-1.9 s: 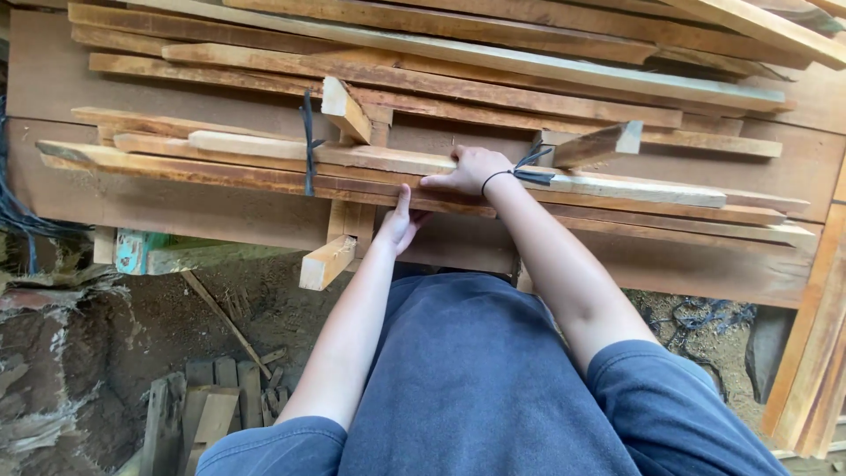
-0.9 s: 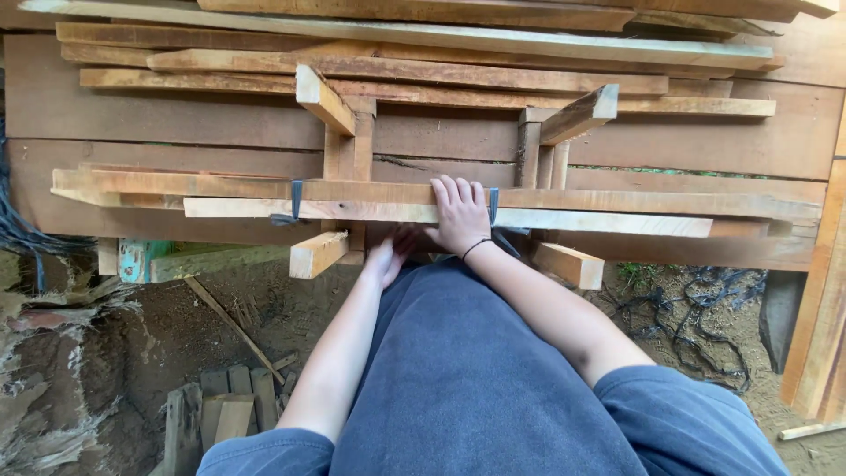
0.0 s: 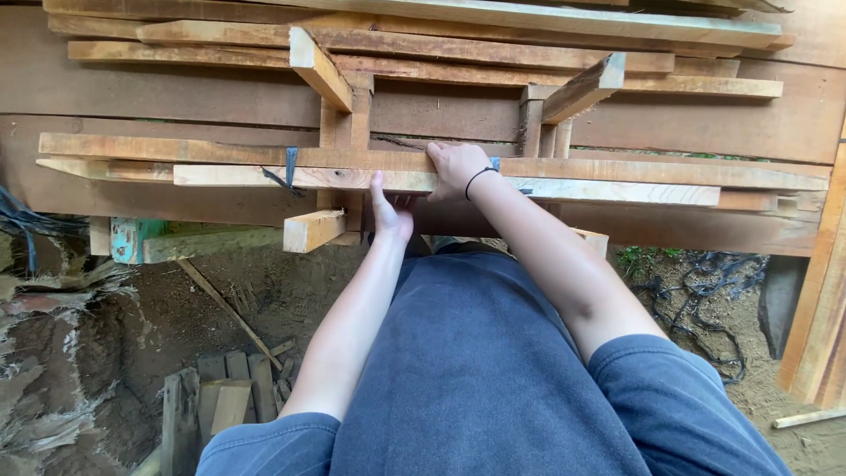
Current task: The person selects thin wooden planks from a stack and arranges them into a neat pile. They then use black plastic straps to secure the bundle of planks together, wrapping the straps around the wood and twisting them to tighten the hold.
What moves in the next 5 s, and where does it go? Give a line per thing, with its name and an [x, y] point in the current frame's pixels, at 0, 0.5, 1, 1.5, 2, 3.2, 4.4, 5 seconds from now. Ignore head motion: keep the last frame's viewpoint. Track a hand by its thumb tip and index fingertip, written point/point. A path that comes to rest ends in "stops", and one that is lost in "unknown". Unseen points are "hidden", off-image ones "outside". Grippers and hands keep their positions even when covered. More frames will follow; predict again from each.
strapped bundle of wooden planks: [430, 176] [416, 162] [421, 150] [411, 148] [404, 140] [459, 142] [828, 188] [839, 140]
left hand: [374, 163]/[383, 174] [388, 147]/[383, 186] [364, 130]/[376, 165] [344, 141]/[362, 152] [324, 137]/[351, 145] [350, 134]/[379, 112] outside outside
right hand: [431, 200]/[439, 157] [427, 142]/[431, 121] [446, 129]/[463, 128] [461, 114]/[481, 128] [458, 79]/[490, 116] [604, 156]/[606, 164] outside/[826, 247] outside/[805, 213]

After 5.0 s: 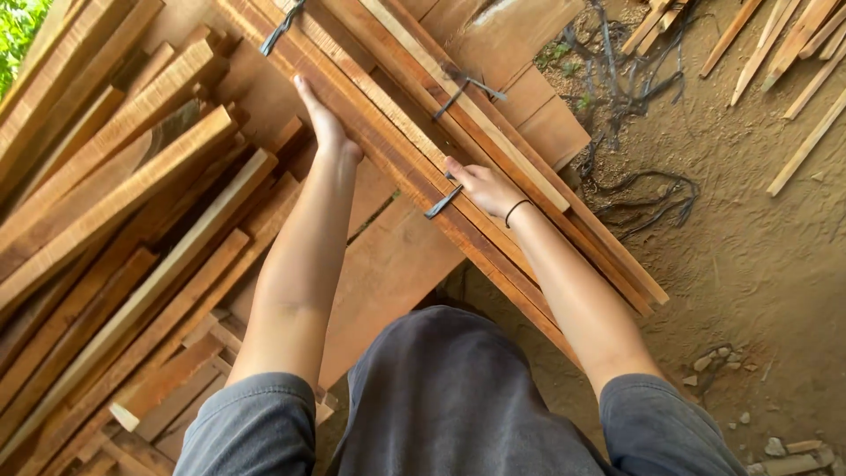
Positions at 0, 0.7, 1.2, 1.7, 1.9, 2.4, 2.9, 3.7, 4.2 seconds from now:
strapped bundle of wooden planks: [390, 126] [392, 106] [393, 83] [404, 90] [407, 92] outside stops
left hand: [298, 80]/[325, 83] [297, 21]/[304, 26] [347, 28]/[343, 36] [359, 42]/[354, 47] [369, 76]/[341, 62] [247, 171]/[215, 160] [42, 412]/[45, 403] [110, 468]/[117, 455] [132, 457]/[136, 445]
right hand: [449, 163]/[456, 178] [461, 113]/[460, 120] [455, 186]/[470, 138] [458, 183]/[488, 134] [453, 182]/[486, 134] [389, 197]/[400, 150] [218, 349]/[196, 319] [189, 334]/[206, 327] [184, 359]/[193, 342]

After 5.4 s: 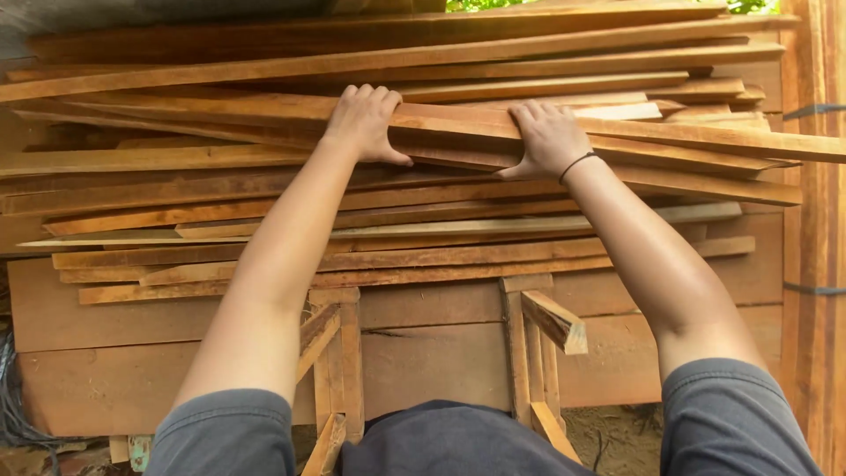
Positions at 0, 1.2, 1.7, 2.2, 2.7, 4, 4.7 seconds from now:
straight thin wooden plank: [456, 120] [459, 217] [469, 239] [446, 356] [449, 304] [439, 324] [431, 334]
thin wooden plank with tapered ends: [443, 153] [439, 251] [423, 410] stops
left hand: [410, 164]/[393, 99] [397, 241]/[393, 205] [383, 298]/[379, 259] [394, 439]/[380, 400] [416, 348]/[420, 325] [429, 337]/[417, 319] [422, 346]/[407, 328]
right hand: [497, 176]/[513, 104] [511, 244]/[516, 210] [561, 295]/[569, 256] [494, 426]/[503, 399] [478, 330]/[481, 308] [450, 342]/[471, 325] [469, 333]/[474, 327]

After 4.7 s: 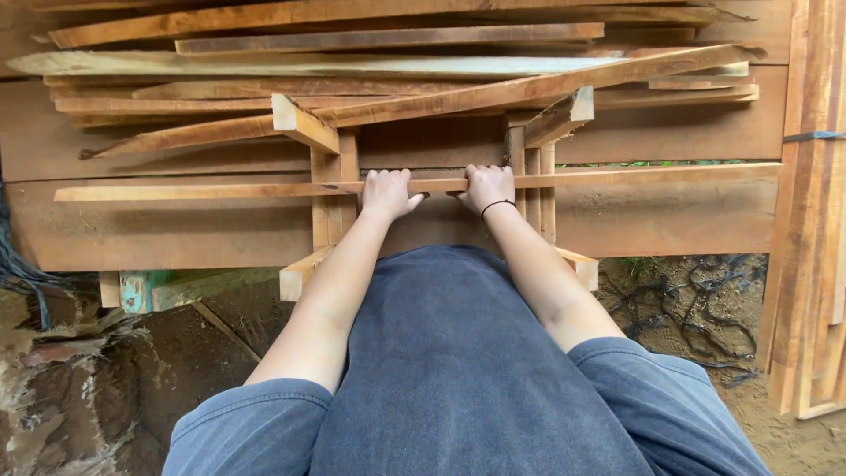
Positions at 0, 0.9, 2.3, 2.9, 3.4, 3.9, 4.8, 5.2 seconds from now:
straight thin wooden plank: [430, 185] [426, 195] [430, 204] [425, 203] [438, 210] stops
thin wooden plank with tapered ends: [423, 102] [423, 102] [423, 102] [423, 102] [423, 102] [443, 53] [473, 87] [447, 100]
left hand: [420, 197]/[405, 182] [408, 206]/[405, 192] [407, 218]/[405, 197] [415, 213]/[409, 199] [436, 162]/[429, 150] [380, 101]/[382, 81] [407, 128]/[409, 96] [404, 141]/[410, 110]
right hand: [467, 183]/[472, 180] [462, 202]/[474, 184] [465, 213]/[472, 196] [449, 205]/[465, 197] [454, 138]/[468, 126] [498, 68]/[500, 62] [506, 125]/[515, 96] [462, 139]/[462, 121]

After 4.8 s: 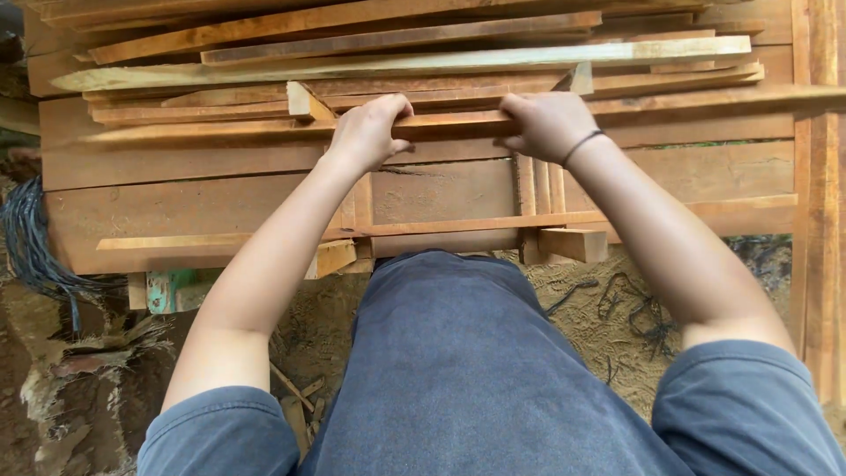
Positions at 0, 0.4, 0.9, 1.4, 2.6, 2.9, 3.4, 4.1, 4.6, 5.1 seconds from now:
thin wooden plank with tapered ends: [453, 124] [437, 135] [438, 147] [431, 149] [430, 179] [429, 180] [426, 193] [427, 215] [425, 220] [418, 213]
left hand: [405, 149]/[407, 118] [405, 161]/[409, 130] [408, 186]/[414, 168] [423, 182]/[409, 168] [428, 187]/[401, 183] [422, 177]/[403, 180] [421, 200]/[401, 188] [414, 205]/[397, 214] [415, 215]/[398, 222] [404, 210]/[387, 204]
right hand: [504, 144]/[512, 115] [462, 157]/[462, 139] [456, 173]/[462, 168] [449, 161]/[474, 165] [436, 188]/[463, 173] [442, 175]/[457, 175] [442, 199]/[461, 182] [440, 205]/[462, 214] [445, 217]/[468, 220] [444, 217]/[461, 198]

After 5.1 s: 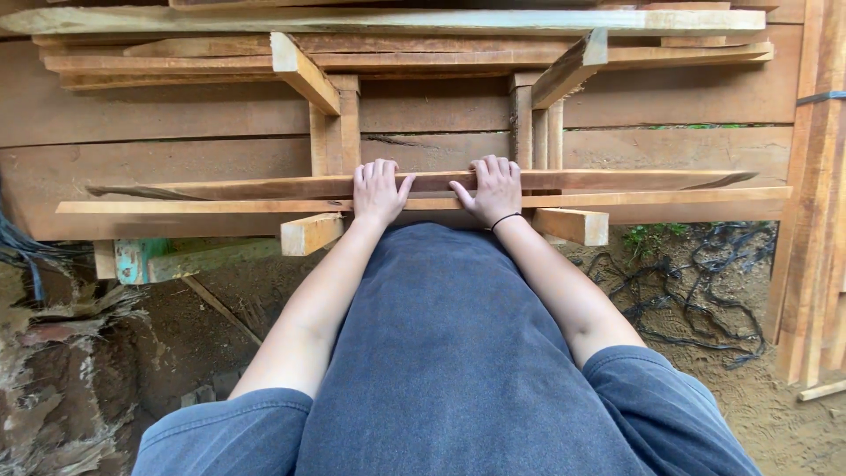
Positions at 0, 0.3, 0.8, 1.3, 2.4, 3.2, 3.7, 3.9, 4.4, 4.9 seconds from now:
long thin reddish wooden plank: [412, 61] [412, 61] [412, 61] [412, 61] [412, 61] [434, 45] outside outside [458, 84] [446, 102]
left hand: [411, 178]/[394, 172] [409, 188]/[398, 169] [407, 182]/[398, 180] [417, 176]/[402, 162] [422, 150]/[412, 157] [391, 84]/[391, 67] outside [426, 29]/[411, 10] [431, 107]/[425, 90] [415, 137]/[413, 122]
right hand: [453, 187]/[472, 168] [453, 187]/[473, 171] [456, 175]/[474, 178] [457, 174]/[475, 159] [457, 131]/[467, 129] [463, 87]/[475, 60] outside [479, 18]/[506, 10] [472, 108]/[488, 89] [450, 134]/[467, 118]

